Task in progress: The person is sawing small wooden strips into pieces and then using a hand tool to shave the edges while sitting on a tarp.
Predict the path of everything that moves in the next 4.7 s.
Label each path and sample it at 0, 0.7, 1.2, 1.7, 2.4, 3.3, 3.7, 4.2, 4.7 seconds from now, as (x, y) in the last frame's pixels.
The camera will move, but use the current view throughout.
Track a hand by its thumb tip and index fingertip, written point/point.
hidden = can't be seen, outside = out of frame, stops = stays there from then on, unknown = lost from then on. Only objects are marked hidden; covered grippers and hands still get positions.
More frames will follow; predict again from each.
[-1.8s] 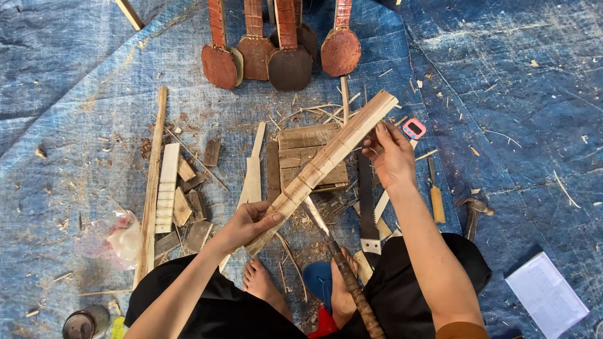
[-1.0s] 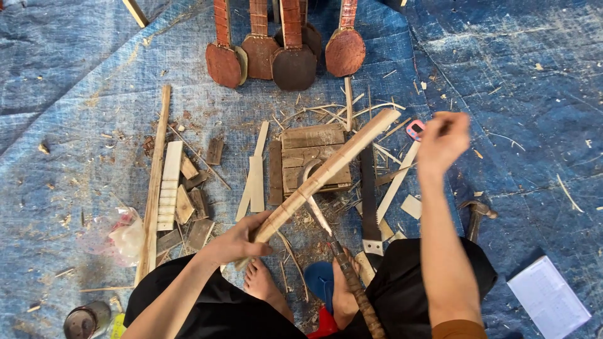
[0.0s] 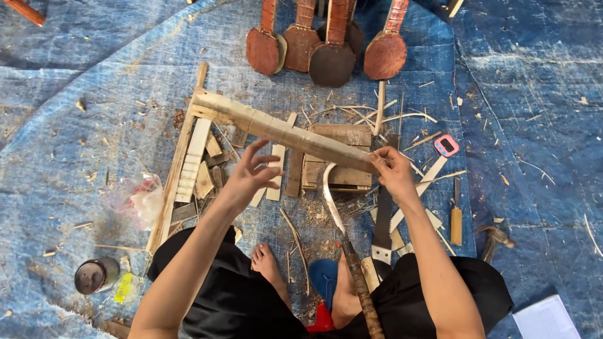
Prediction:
notched wooden neck plank: (285, 133) (276, 121) (298, 117) (330, 85) (353, 85) (341, 84) (338, 85) (335, 93) (331, 95)
long-handled curved billhook knife: (348, 245) (352, 236) (370, 222) (474, 199) (383, 173) (379, 169) (382, 167) (380, 175) (381, 170)
left hand: (280, 169)/(267, 140) (293, 130)/(294, 134) (304, 130)/(304, 135) (331, 105)/(327, 110) (352, 100)/(343, 110) (348, 98)/(337, 109) (346, 99)/(340, 107) (341, 104)/(343, 103) (338, 104)/(340, 104)
right hand: (372, 155)/(373, 158) (336, 228)/(340, 203) (359, 198)/(352, 199) (466, 207)/(459, 194) (374, 173)/(378, 173) (371, 170)/(372, 172) (373, 169)/(376, 170) (371, 178)/(376, 179) (372, 174)/(376, 172)

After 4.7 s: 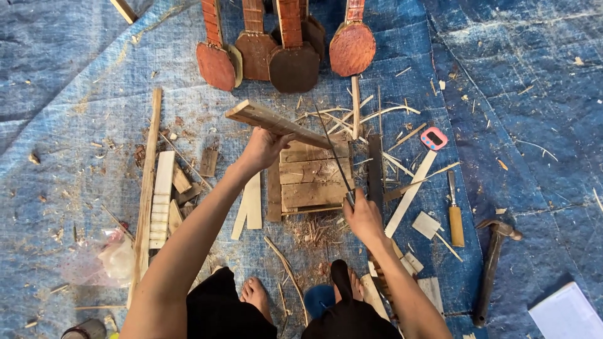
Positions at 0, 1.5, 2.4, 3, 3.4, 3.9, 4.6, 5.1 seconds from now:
notched wooden neck plank: (281, 125) (274, 128) (274, 129) (277, 127) (276, 130) (272, 137) (264, 136) (261, 136)
left hand: (291, 135)/(294, 132) (284, 138)/(288, 134) (283, 138)/(290, 135) (286, 136)/(291, 132) (295, 139)/(301, 133) (308, 146)/(301, 141) (303, 138)/(297, 139) (296, 134)/(290, 138)
right hand: (346, 202)/(351, 197) (343, 201)/(350, 193) (343, 200)/(351, 192) (355, 201)/(359, 199) (348, 210)/(355, 203) (344, 213)/(349, 206) stops

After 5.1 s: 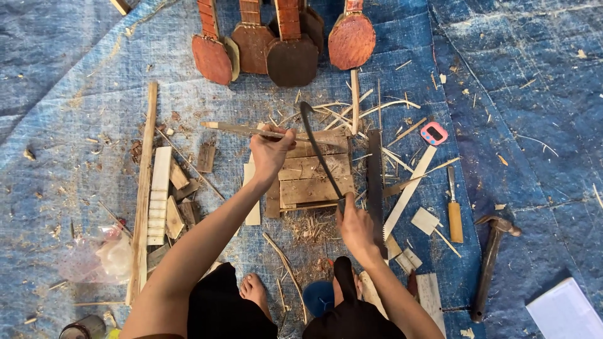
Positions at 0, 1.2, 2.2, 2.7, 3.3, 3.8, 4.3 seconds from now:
notched wooden neck plank: (259, 133) (271, 152) (198, 195) (209, 200) (224, 198) (231, 185) (233, 187)
long-handled curved billhook knife: (344, 207) (446, 263) (422, 301) (432, 302) (434, 289) stops
left hand: (296, 131)/(290, 135) (263, 118)/(261, 136) (193, 168)/(198, 164) (210, 165)/(214, 167) (231, 156)/(231, 160) (236, 146)/(238, 150) (238, 146)/(238, 151)
right hand: (340, 211)/(345, 200) (431, 277)/(422, 265) (411, 307)/(423, 304) (431, 307)/(443, 306) (415, 220)/(414, 221) (467, 225)/(480, 214) (428, 227)/(447, 219)

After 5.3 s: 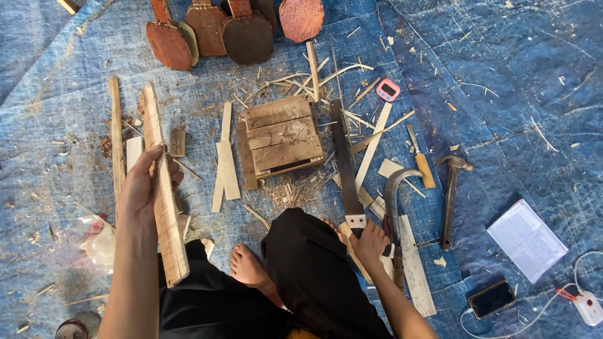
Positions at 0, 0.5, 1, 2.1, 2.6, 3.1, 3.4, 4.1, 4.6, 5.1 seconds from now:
notched wooden neck plank: (165, 188) (169, 183) (169, 184) (183, 170) (175, 167) (180, 167) (177, 169) (178, 169) (188, 187) (204, 183)
long-handled curved billhook knife: (397, 247) (397, 247) (397, 247) (396, 234) (402, 237) (402, 237) (402, 237) (402, 237) (402, 237) hidden
dark-bladed hand saw: (346, 171) (400, 180) (419, 190) (302, 256) stops
reddish-brown sandpaper piece: hidden hidden (386, 230) (386, 230) (386, 230) (386, 230) (386, 230) hidden hidden (228, 142)
left hand: (158, 148)/(155, 163) (161, 147)/(164, 148) (163, 148)/(167, 150) (177, 143)/(185, 143) (171, 143)/(177, 140) (176, 145)/(182, 141) (172, 147)/(179, 142) (175, 147)/(177, 143) (180, 177)/(181, 161) (188, 174)/(202, 157)
right hand: (351, 234)/(369, 220) (382, 247)/(399, 246) (417, 257)/(433, 248) (369, 226)/(377, 216) (420, 239)/(424, 235) (410, 251)/(415, 241) (382, 260)/(392, 245) (383, 234)/(388, 236) (375, 236)/(375, 242) (249, 162)/(240, 152)

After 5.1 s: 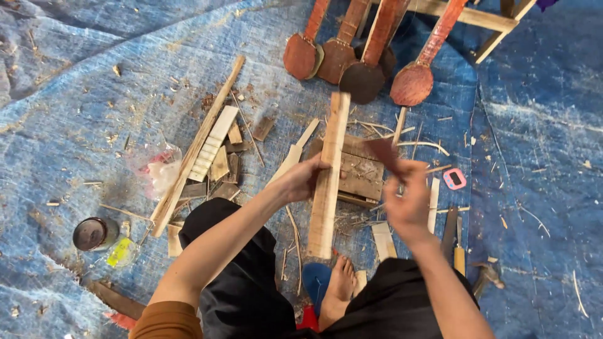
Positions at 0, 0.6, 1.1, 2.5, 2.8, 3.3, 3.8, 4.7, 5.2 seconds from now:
notched wooden neck plank: (330, 175) (332, 194) (327, 196) (333, 189) (341, 198) (340, 176) (362, 172) (375, 164) (372, 162)
reddish-brown sandpaper piece: (384, 155) (354, 169) (382, 153) (385, 150) (361, 160) (365, 155) (349, 158) (359, 154) (405, 145)
left hand: (331, 161)/(336, 157) (341, 156)/(348, 191) (339, 155)/(354, 186) (348, 155)/(356, 184) (340, 170)/(342, 196) (323, 175)/(330, 170) (331, 148)/(342, 166) (345, 160)/(350, 167) (344, 152)/(355, 160)
right hand: (393, 177)/(395, 165) (365, 190)/(346, 176) (384, 173)/(377, 158) (388, 172)/(387, 158) (378, 179)/(369, 166) (378, 176)/(370, 161) (357, 174)/(343, 160) (367, 173)/(358, 158) (397, 171)/(401, 138)

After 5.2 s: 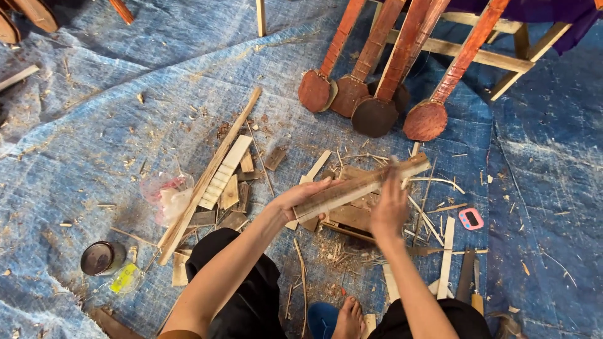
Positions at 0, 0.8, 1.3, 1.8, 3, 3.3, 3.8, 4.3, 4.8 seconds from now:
notched wooden neck plank: (360, 186) (361, 185) (361, 186) (367, 186) (368, 190) (367, 187) (369, 193) (369, 192) (375, 196)
reddish-brown sandpaper piece: (391, 170) (347, 187) (350, 186) (390, 179) (398, 176) (375, 179) (370, 189) (333, 201) (401, 176)
left hand: (332, 177)/(343, 185) (321, 163)/(340, 182) (324, 167)/(341, 183) (319, 165)/(345, 185) (330, 178)/(345, 189) (324, 173)/(343, 188) (328, 178)/(344, 190) (330, 188)/(341, 191) (331, 195)/(347, 192)
right hand: (385, 195)/(387, 164) (359, 208)/(342, 177) (365, 206)/(351, 182) (398, 205)/(391, 170) (396, 207)/(400, 176) (384, 205)/(372, 172) (379, 210)/(376, 174) (352, 223)/(346, 191) (399, 206)/(399, 171)

